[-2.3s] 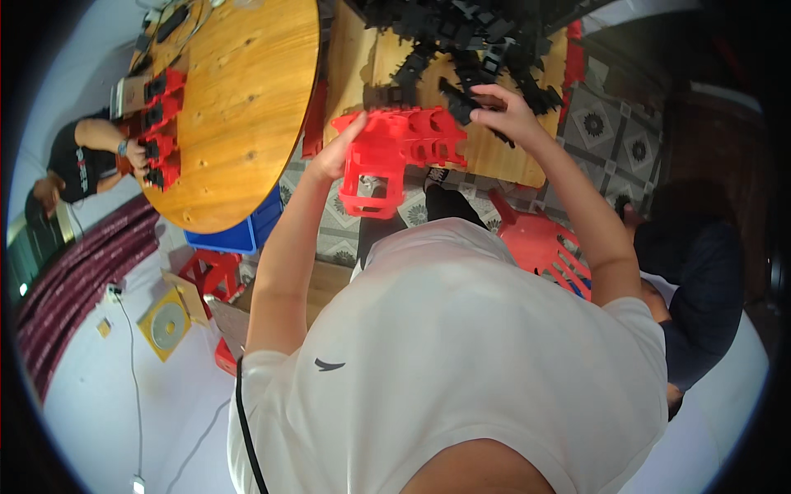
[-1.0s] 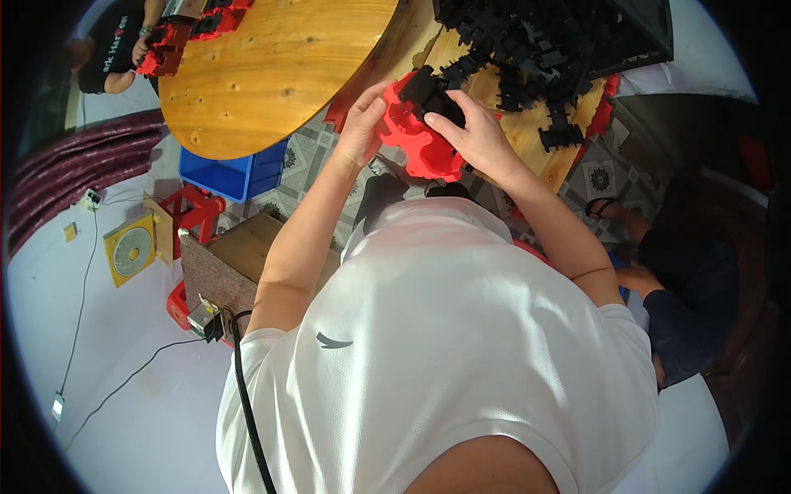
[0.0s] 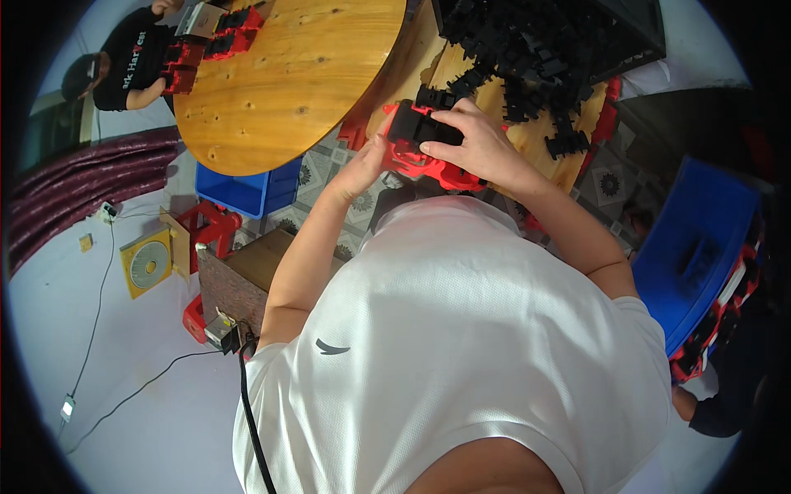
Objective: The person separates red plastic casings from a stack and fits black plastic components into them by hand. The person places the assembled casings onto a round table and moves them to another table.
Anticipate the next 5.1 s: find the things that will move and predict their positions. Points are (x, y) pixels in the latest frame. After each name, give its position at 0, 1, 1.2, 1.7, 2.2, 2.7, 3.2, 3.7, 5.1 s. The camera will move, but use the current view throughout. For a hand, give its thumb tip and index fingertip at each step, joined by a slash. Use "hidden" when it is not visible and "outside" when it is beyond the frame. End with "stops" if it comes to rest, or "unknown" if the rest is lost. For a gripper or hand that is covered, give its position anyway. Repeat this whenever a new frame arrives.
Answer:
red plastic casing: (426, 158) (407, 146) (410, 148) (406, 135) (352, 97) (224, 84) (221, 75) stops
black plastic chassis plate: (423, 128) (406, 139) (409, 145) (405, 130) (348, 92) (218, 81) (213, 74) stops
red plastic casing: hidden hidden hidden hidden (475, 140) (475, 140) (485, 147) (521, 159) (480, 160)
left hand: (377, 125)/(406, 110) (365, 135)/(379, 114) (366, 139)/(380, 114) (361, 119)/(379, 105) (330, 104)/(340, 100) (203, 87)/(210, 84) (402, 138)/(411, 119) (475, 175)/(491, 141) (455, 148)/(454, 124)
right hand: (429, 147)/(437, 117) (465, 109)/(466, 116) (455, 118)/(458, 131) (452, 141)/(458, 161) (378, 114)/(384, 129) (371, 143)/(378, 147) (491, 148)/(503, 153) (526, 159)/(520, 161) (526, 163)/(525, 150)

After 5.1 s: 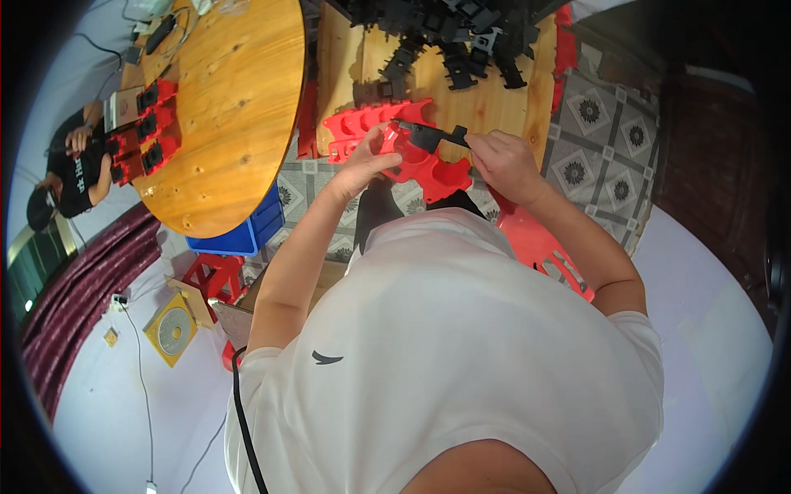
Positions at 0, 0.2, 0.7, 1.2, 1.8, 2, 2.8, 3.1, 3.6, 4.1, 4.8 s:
red plastic casing: (426, 167) (414, 163) (379, 178) (361, 172) (370, 177) (372, 176) (344, 192) (318, 179) (234, 172) (164, 182) (166, 180)
black plastic chassis plate: (433, 135) (417, 132) (364, 170) (358, 167) (365, 177) (366, 175) (339, 199) (309, 183) (224, 177) (155, 184) (159, 182)
red plastic casing: hidden hidden hidden hidden hidden hidden hidden hidden (339, 155) (418, 127) (441, 124)
left hand: (399, 157)/(392, 125) (386, 158)/(379, 126) (342, 154)/(366, 136) (338, 162)/(338, 141) (315, 151)/(344, 137) (317, 150)/(346, 137) (312, 176)/(315, 163) (291, 168)/(295, 157) (271, 157)/(291, 148) (162, 179)/(173, 173) (384, 173)/(382, 137)
right hand: (479, 152)/(473, 138) (475, 151)/(462, 134) (434, 170)/(414, 154) (414, 134)/(419, 131) (415, 135)/(420, 145) (417, 137)/(420, 145) (379, 127)/(403, 134) (372, 151)/(396, 159) (273, 165)/(287, 178) (413, 140)/(423, 145) (446, 122)/(451, 122)

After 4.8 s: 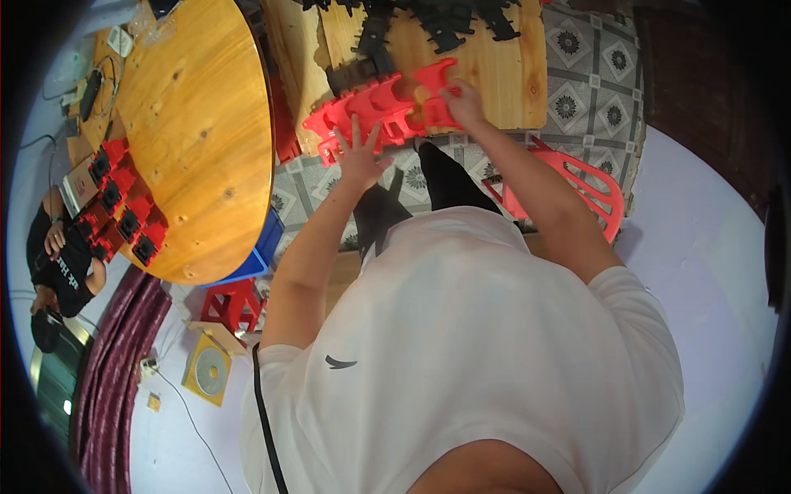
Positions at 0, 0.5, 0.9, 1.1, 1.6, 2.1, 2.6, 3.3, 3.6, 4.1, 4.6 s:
red plastic casing: (438, 94) (494, 74) (494, 74) (494, 74) (494, 74) (494, 74) (494, 74) (494, 74) (494, 74) (490, 71) (521, 85)
red plastic casing: (325, 131) (322, 134) (343, 127) (344, 128) (352, 132) (340, 154) (323, 118) stops
red plastic casing: (350, 121) (350, 121) (368, 116) (366, 122) (365, 125) (391, 140) (366, 114) stops
red plastic casing: (373, 114) (373, 114) (402, 105) (451, 90) (413, 87) (429, 92) (417, 85) (442, 129) (430, 134) (410, 106) (409, 106)
red plastic casing: (395, 106) (395, 106) (430, 97) (474, 84) (424, 80) (439, 84) (425, 78) (468, 127) (499, 133) (456, 106) (456, 106)
left hand: (387, 161)/(374, 123) (352, 133)/(307, 136) (363, 133)/(315, 120) (362, 129)/(316, 118) (342, 135)/(331, 127) (329, 158)/(319, 147) (316, 123)/(306, 111) (436, 142)/(425, 126) (424, 144)/(418, 132) (406, 111)/(396, 99) (417, 129)/(393, 117)
right hand: (441, 90)/(446, 89) (438, 106)/(446, 91) (431, 119)/(437, 122) (462, 112)/(468, 116) (407, 113)/(418, 96) (394, 131)/(409, 126) (417, 92)/(432, 77) (473, 122)/(472, 126) (508, 127)/(512, 130) (500, 73)/(513, 64) (507, 98)/(519, 93)

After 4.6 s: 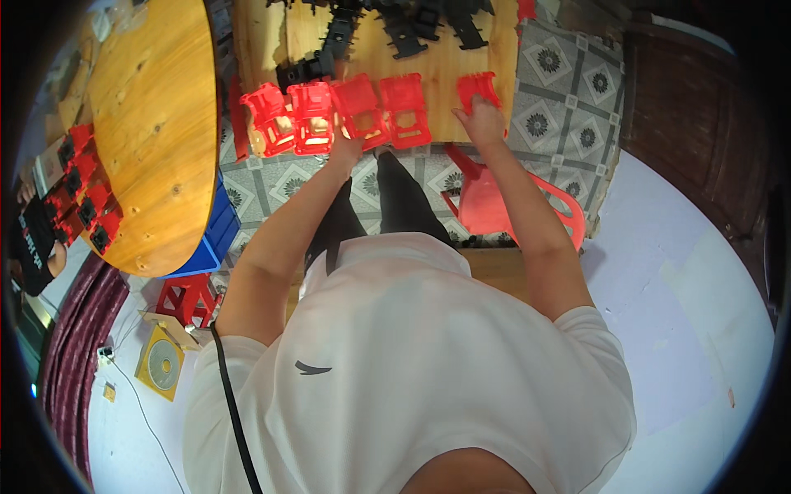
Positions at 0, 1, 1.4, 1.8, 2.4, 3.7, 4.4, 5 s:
red plastic casing: (478, 95) (472, 115) stops
red plastic casing: (268, 119) (268, 119) (268, 119) (267, 125) (262, 127) (187, 184) (162, 193) (160, 190)
black plastic chassis plate: hidden (353, 142) (274, 116) (271, 116) (268, 117) (200, 170) (165, 185) (161, 183)
left hand: (365, 136)/(343, 122) (322, 143)/(333, 128) (269, 176)/(274, 170) (264, 150)/(282, 135) (249, 147)/(265, 133) (184, 215)/(180, 194) (150, 213)/(158, 209) (160, 216)/(172, 219)
right hand: (461, 109)/(476, 104) (394, 120)/(391, 96) (270, 87)/(271, 83) (251, 92)/(252, 88) (254, 85)/(257, 79) (162, 137)/(175, 120) (161, 164)/(186, 152) (167, 166)/(184, 159)

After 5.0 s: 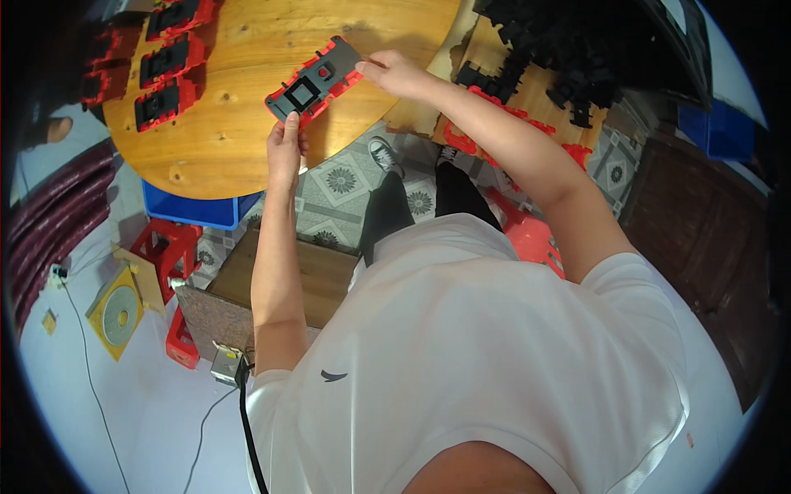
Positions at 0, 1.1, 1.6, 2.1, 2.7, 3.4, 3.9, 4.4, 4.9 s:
red plastic casing: hidden (443, 105) (436, 97) (436, 95) (461, 89) (489, 112) (464, 104) (443, 88) (437, 95)
black plastic chassis plate: (484, 83) (476, 76) (475, 66) (440, 93) (461, 87) (482, 109) (458, 103) (440, 86) (435, 93)
left hand: (291, 113)/(298, 126) (432, 128)/(421, 121) (422, 119)/(423, 120) (410, 116)/(428, 112) (439, 108)/(444, 105) (448, 115)/(450, 116) (440, 125)/(436, 118) (422, 107)/(418, 103) (419, 102)/(402, 107)
right hand: (354, 68)/(363, 76) (489, 84)/(493, 72) (479, 65)/(478, 67) (445, 92)/(447, 89) (467, 90)/(473, 87) (497, 73)/(501, 74) (487, 91)/(492, 99) (477, 70)/(473, 85) (463, 85)/(470, 92)

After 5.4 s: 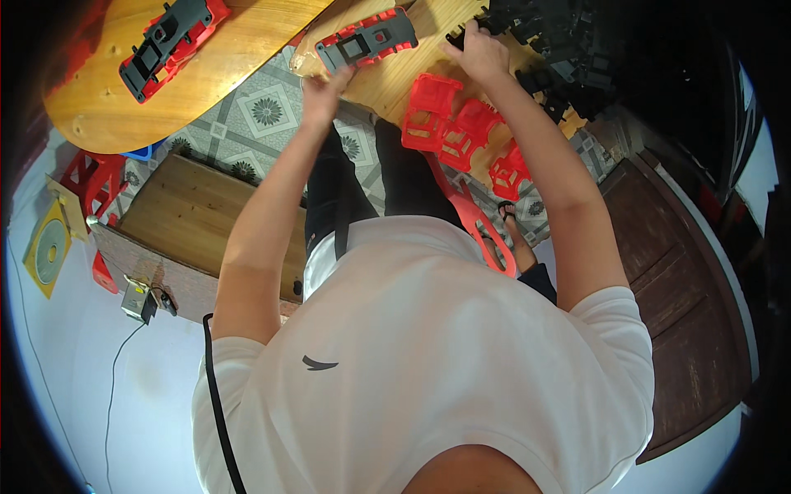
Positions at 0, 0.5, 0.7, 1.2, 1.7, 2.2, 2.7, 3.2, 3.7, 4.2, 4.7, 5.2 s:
red plastic casing: (367, 43) (367, 43) (367, 43) (367, 43) (367, 43) (367, 43) (367, 43) (367, 43) (366, 44) (388, 36) hidden hidden
red plastic casing: (430, 112) (415, 91) (396, 91) (411, 86) (409, 88) (413, 87) (409, 90) (389, 77) (393, 81) (436, 100) outside outside
black plastic chassis plate: (366, 40) (366, 40) (366, 40) (366, 40) (366, 40) (366, 40) (366, 40) (366, 40) (367, 39) (385, 35) hidden hidden
black plastic chassis plate: (476, 30) (487, 40) (446, 86) (414, 87) (412, 91) (416, 89) (413, 93) (390, 77) (392, 85) (419, 111) hidden hidden
left hand: (355, 75)/(329, 73) (391, 106)/(378, 93) (373, 86)/(374, 82) (365, 80)/(377, 77) (365, 79)/(378, 76) (381, 86)/(382, 77) (381, 89)/(378, 78) (367, 90)/(359, 73) (350, 56)/(325, 32) (357, 71)/(331, 32) unknown
right hand: (435, 43)/(463, 33) (515, 47)/(516, 37) (483, 74)/(477, 72) (443, 70)/(437, 66) (441, 72)/(435, 68) (449, 53)/(457, 55) (440, 71)/(458, 73) (428, 76)/(438, 84) (402, 87)/(407, 86) (444, 107)/(460, 85) outside unknown

